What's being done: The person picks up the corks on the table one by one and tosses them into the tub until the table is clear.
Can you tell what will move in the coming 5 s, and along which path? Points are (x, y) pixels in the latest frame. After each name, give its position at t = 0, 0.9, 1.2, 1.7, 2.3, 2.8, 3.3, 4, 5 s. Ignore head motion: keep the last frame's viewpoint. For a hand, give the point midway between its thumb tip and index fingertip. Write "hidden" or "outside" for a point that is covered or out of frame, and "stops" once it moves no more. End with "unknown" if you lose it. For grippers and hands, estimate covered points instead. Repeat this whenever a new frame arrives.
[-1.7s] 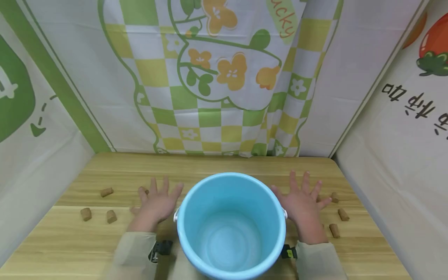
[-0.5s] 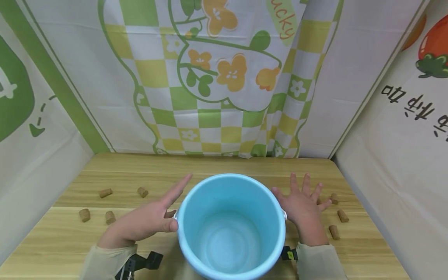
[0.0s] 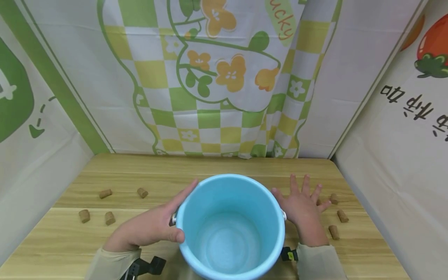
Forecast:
right hand: (276, 179) (275, 180) (275, 179) (280, 176) (285, 173) (288, 172) (293, 169) (304, 173) (336, 187)

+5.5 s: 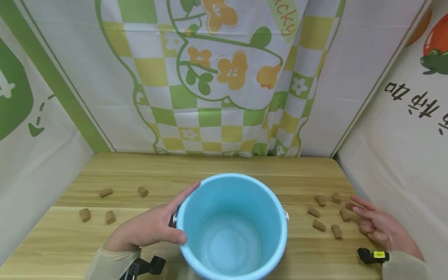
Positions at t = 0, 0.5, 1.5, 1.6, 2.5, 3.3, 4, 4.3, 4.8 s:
right hand: (343, 200) (339, 203) (332, 210) (332, 210) (333, 210) (335, 208) stops

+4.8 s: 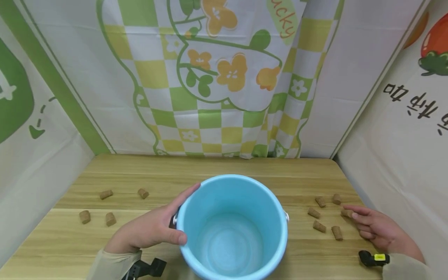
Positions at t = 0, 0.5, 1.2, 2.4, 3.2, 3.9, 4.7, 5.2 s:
brown cork: (346, 213) (354, 208) (350, 194) (322, 177) (293, 184) (269, 199) (268, 200) (228, 257)
right hand: (338, 208) (349, 202) (345, 188) (314, 174) (286, 181) (261, 196) stops

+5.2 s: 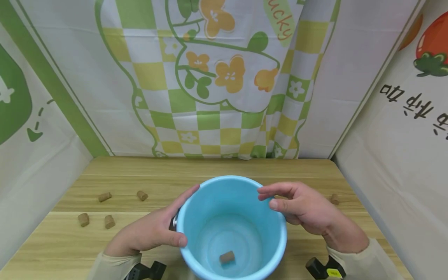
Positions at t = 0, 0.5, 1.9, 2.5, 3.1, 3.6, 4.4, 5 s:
right hand: (258, 196) (260, 194) (319, 167) (332, 171) (338, 186) (336, 186) (324, 195) (324, 197)

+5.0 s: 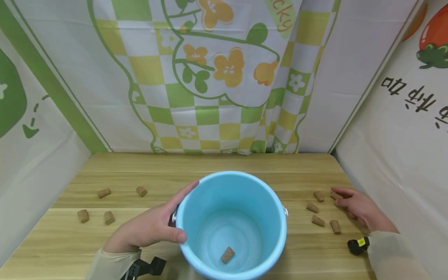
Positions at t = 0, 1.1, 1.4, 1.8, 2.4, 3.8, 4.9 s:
brown cork: (336, 197) (341, 196) (342, 195) (344, 194) (348, 186) (315, 169) (279, 183)
right hand: (324, 192) (328, 189) (333, 189) (336, 188) (342, 182) (309, 165) (276, 179)

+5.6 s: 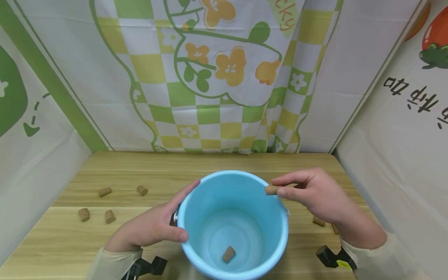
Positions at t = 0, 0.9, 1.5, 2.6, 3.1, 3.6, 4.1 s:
brown cork: (272, 190) (253, 261) stops
right hand: (266, 186) (261, 188) (273, 179) (308, 168) (319, 181) (322, 197) (322, 204)

